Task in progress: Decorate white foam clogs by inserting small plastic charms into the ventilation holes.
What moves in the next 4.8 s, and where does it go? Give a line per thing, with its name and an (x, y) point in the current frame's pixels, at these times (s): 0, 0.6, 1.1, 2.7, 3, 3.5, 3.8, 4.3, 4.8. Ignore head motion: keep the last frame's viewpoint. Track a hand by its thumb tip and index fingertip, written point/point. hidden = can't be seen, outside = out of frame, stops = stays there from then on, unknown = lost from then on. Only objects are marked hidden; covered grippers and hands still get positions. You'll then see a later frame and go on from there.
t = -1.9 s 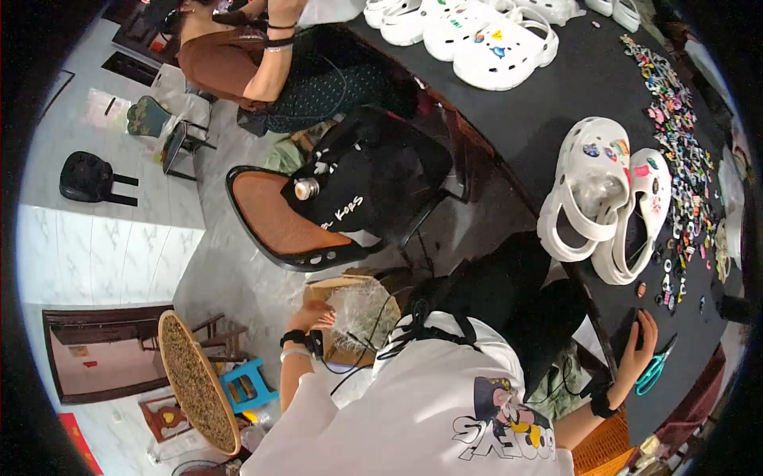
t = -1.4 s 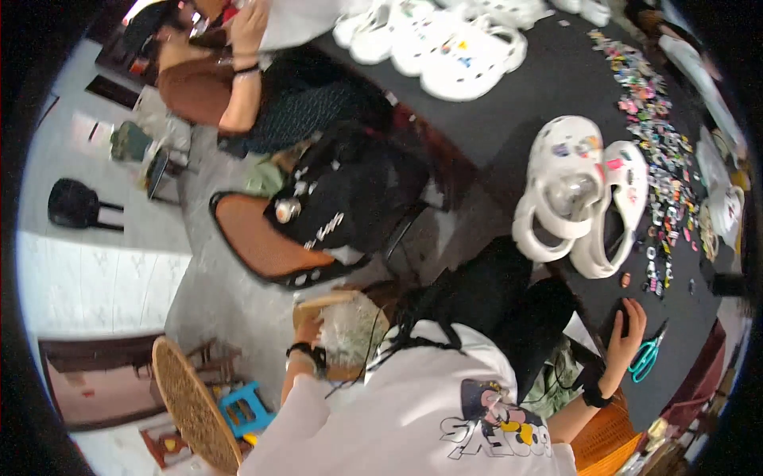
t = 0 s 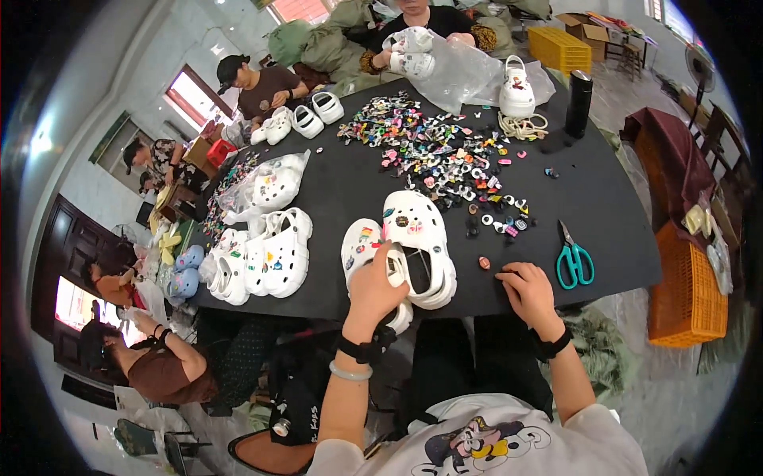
white foam clog with planet charm: (418, 246) (411, 279) (392, 294) (376, 282) (376, 279) (380, 285) stops
white foam clog with cherry and round blue charms: (364, 258) (380, 232) (403, 237) (425, 263) stops
dark round charm: (402, 221) (412, 267) (388, 287) (379, 291) (379, 292) (379, 297) (381, 296) (374, 297) (367, 298)
pink charm: hidden (398, 249) (392, 266) (390, 274) (389, 275) (392, 282) stops
small red and blue charm: hidden (377, 229) (402, 234) (429, 269) (427, 266) (427, 271) stops
rainbow striped charm: (364, 234) (396, 228) (412, 253) (432, 292) (430, 290) (426, 295) stops
brown football charm: (484, 263) (484, 263) (494, 242) (459, 223) stops
left hand: (406, 280)/(386, 243) (345, 276)/(363, 261) (362, 234)/(374, 233) (404, 336)/(356, 293) (418, 321)/(357, 289) (389, 315)/(361, 290) (386, 303)/(372, 293) (382, 294)/(379, 293) (376, 292)/(375, 293)
right hand: (508, 282)/(503, 277) (508, 284)/(501, 278) (490, 279)/(493, 246) (446, 326)/(470, 267) (444, 324)/(467, 264) (448, 332)/(467, 272) (451, 333)/(470, 274) (452, 332)/(472, 274) (410, 348)/(389, 317)

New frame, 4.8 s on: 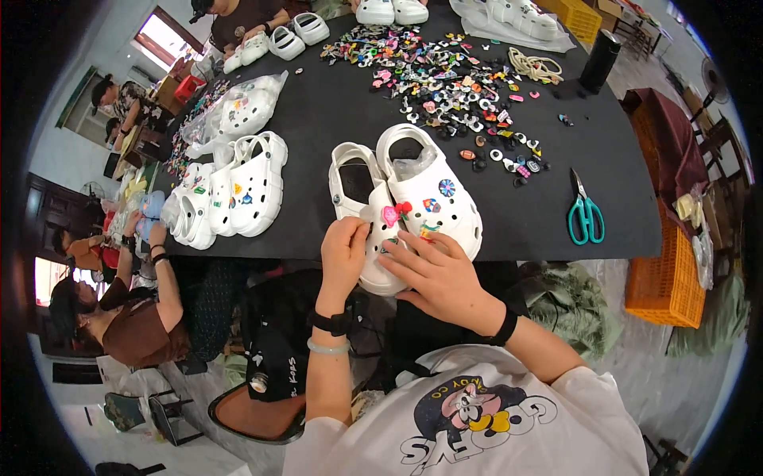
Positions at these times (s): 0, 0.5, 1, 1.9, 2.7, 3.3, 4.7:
dark round charm: (354, 234) (346, 235) (359, 252) (365, 253) (371, 253) (366, 252) (359, 256)
left hand: (365, 226)/(364, 228) (336, 234)/(340, 230) (362, 266)/(353, 251) (362, 266)/(361, 258) (387, 284)/(369, 257) (366, 261)/(359, 249) (358, 266)/(353, 261)
right hand: (407, 296)/(386, 259) (408, 294)/(390, 262) (410, 294)/(390, 262) (411, 294)/(389, 263) (413, 294)/(391, 262) (414, 293)/(392, 264) (358, 238)/(358, 199)

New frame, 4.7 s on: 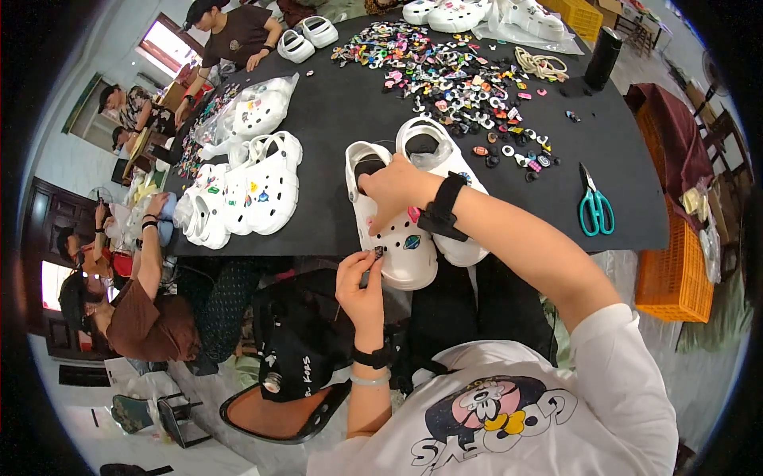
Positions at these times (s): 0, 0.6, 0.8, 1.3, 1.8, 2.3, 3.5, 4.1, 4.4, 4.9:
dark round charm: (378, 251) (376, 244) (378, 242) (384, 245) (386, 241) (372, 250) (366, 255) stops
pink charm: (412, 214) (407, 213) (405, 214) (403, 217) (410, 212) (404, 219) (394, 222) (400, 228) (404, 219) (410, 203)
left hand: (377, 262)/(372, 256) (376, 255)/(370, 250) (376, 253)/(370, 249) (403, 275)/(387, 251) (417, 274)/(392, 248) (407, 289)/(368, 252) (383, 215)/(371, 212) (388, 218)/(378, 219) (388, 217)/(380, 219) (377, 215)/(373, 219)
right hand: (377, 234)/(376, 196) (365, 225)/(369, 198) (365, 223)/(370, 201) (364, 227)/(362, 201) (369, 221)/(361, 188) (438, 223)/(425, 197) (424, 290)/(423, 254) (390, 240)/(406, 217) (400, 225)/(404, 226) (419, 200)/(417, 209)

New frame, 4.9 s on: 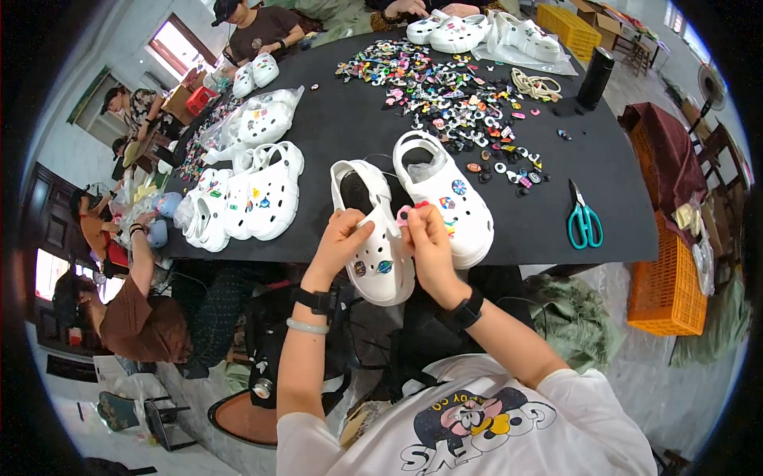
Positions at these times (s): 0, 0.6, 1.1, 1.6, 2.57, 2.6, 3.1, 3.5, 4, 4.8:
white foam clog with planet charm: (372, 232) (375, 230) (377, 230) (377, 230) (376, 230) (377, 230) (375, 229) (375, 229) (374, 230) (384, 221)
dark round charm: (359, 268) (363, 262) (368, 261) (368, 262) (370, 262) (370, 262) (370, 263) (369, 264) (361, 263) (385, 237)
pink charm: (404, 215) (386, 241) (395, 236) (399, 223) (395, 228) (396, 228) (393, 228) (391, 226) (391, 219) (389, 206)
left hand: (372, 225)/(368, 230) (382, 214)/(366, 229) (385, 212)/(372, 228) (386, 213)/(383, 224) (388, 215)/(387, 223) (388, 215)/(386, 223) (385, 214)/(381, 226) (385, 214)/(382, 228) (379, 212)/(368, 229) (398, 211)/(394, 182)
right hand: (412, 212)/(410, 221) (388, 249)/(389, 243) (397, 251)/(399, 240) (401, 236)/(405, 224) (402, 237)/(402, 226) (402, 237)/(401, 226) (403, 242)/(397, 225) (404, 249)/(393, 218) (400, 253)/(387, 213) (456, 266)/(487, 203)

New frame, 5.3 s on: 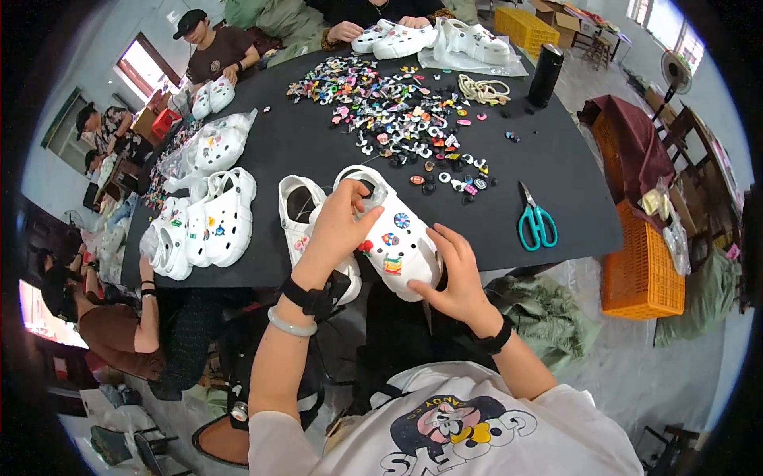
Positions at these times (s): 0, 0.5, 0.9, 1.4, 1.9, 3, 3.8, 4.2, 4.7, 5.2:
small red and blue charm: (390, 239) (394, 240) (395, 240) (398, 238) hidden (448, 216) hidden hidden hidden hidden
left hand: (380, 213)/(367, 196) (381, 227)/(373, 213) stops
right hand: (413, 282)/(431, 232) (390, 254)/(397, 232) (386, 252)/(402, 229) (394, 238)/(406, 234) (399, 235)/(408, 222) (457, 207)/(447, 204) (385, 272)/(406, 255) (408, 230)/(422, 245) (412, 228)/(422, 235) (476, 205)/(464, 221)

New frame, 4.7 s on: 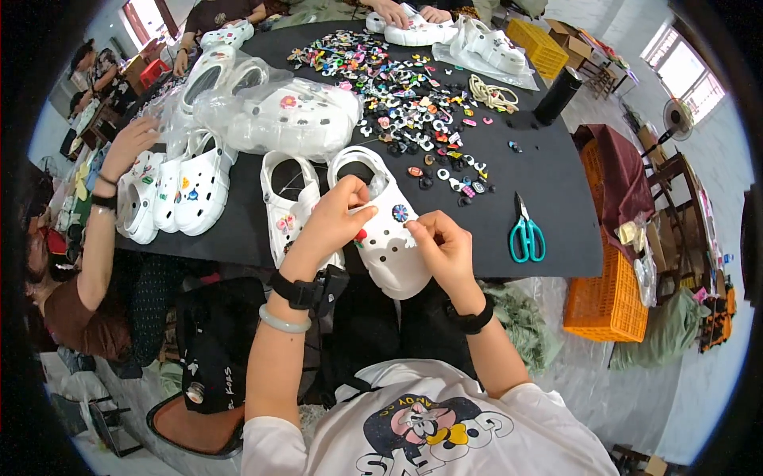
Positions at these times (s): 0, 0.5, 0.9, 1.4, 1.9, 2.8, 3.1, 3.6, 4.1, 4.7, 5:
crumpled clear plastic stuffing: (377, 184) (378, 184) (374, 184) (361, 179) (353, 178) (238, 116) (237, 154) (291, 152) (285, 164) (287, 173) (288, 182)
left hand: (374, 209)/(362, 200) (377, 211)/(365, 199) (367, 242)/(365, 209) (364, 206)/(355, 200) (344, 190)/(351, 167) (220, 126)/(221, 104) (232, 165)/(225, 148) (289, 180)/(294, 155) (274, 189)/(268, 179) (279, 193)/(280, 189) (280, 195)/(280, 185)
right hand: (409, 223)/(417, 232) (473, 210)/(459, 223) (475, 223)/(456, 229) (404, 281)/(395, 272) (394, 287)/(392, 274) (384, 290)/(390, 254) (385, 284)/(392, 253) stops

